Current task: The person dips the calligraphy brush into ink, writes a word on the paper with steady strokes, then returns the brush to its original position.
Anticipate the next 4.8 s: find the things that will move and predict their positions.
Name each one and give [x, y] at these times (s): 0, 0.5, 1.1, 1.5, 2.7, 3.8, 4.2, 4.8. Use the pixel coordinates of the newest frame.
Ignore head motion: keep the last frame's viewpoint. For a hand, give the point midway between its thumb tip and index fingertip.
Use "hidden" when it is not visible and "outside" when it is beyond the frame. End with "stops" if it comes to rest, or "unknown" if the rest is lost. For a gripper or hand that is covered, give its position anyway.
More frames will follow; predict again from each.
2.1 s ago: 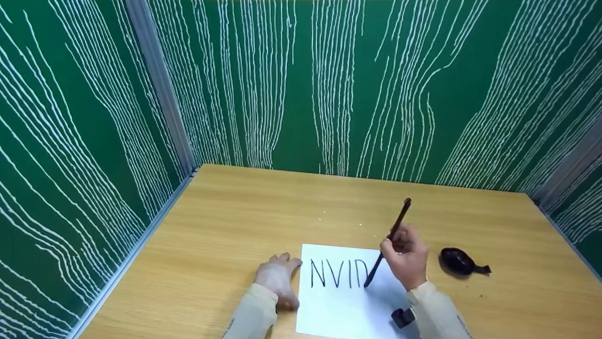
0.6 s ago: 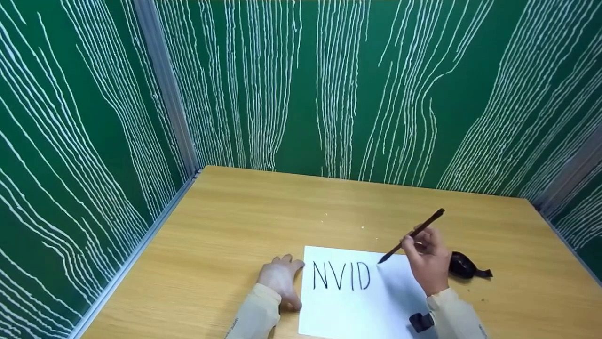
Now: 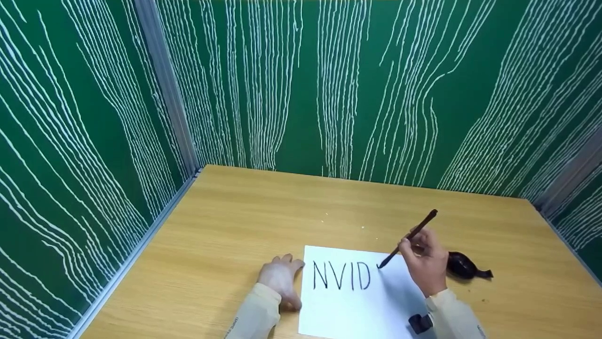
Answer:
dark brown calligraphy brush: [407, 239] [408, 242] [406, 248] [425, 237] [414, 240] [412, 243] [413, 246] [419, 247]
right hand: [419, 234] [419, 236] [417, 239] [437, 233] [422, 237] [421, 240] [423, 240] [432, 237]

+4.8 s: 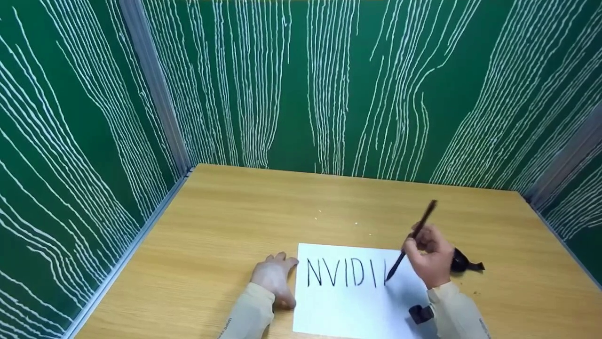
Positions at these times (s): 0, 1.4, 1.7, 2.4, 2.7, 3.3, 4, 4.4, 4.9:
dark brown calligraphy brush: [411, 242] [422, 229] [420, 230] [419, 233] [420, 235] [421, 236] [430, 231] [422, 230] [416, 232]
right hand: [424, 232] [434, 223] [433, 224] [431, 225] [431, 225] [433, 225] [441, 222] [435, 223] [429, 224]

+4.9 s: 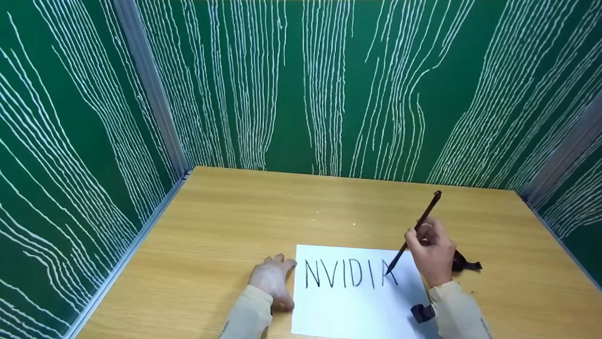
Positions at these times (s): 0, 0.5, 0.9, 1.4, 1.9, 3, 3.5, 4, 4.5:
dark brown calligraphy brush: [413, 233] [412, 233] [412, 234] [414, 234] [415, 233] [443, 225] [441, 230] [450, 234] hidden
right hand: [425, 224] [424, 224] [423, 225] [425, 225] [427, 224] [459, 212] [459, 213] [466, 216] unknown

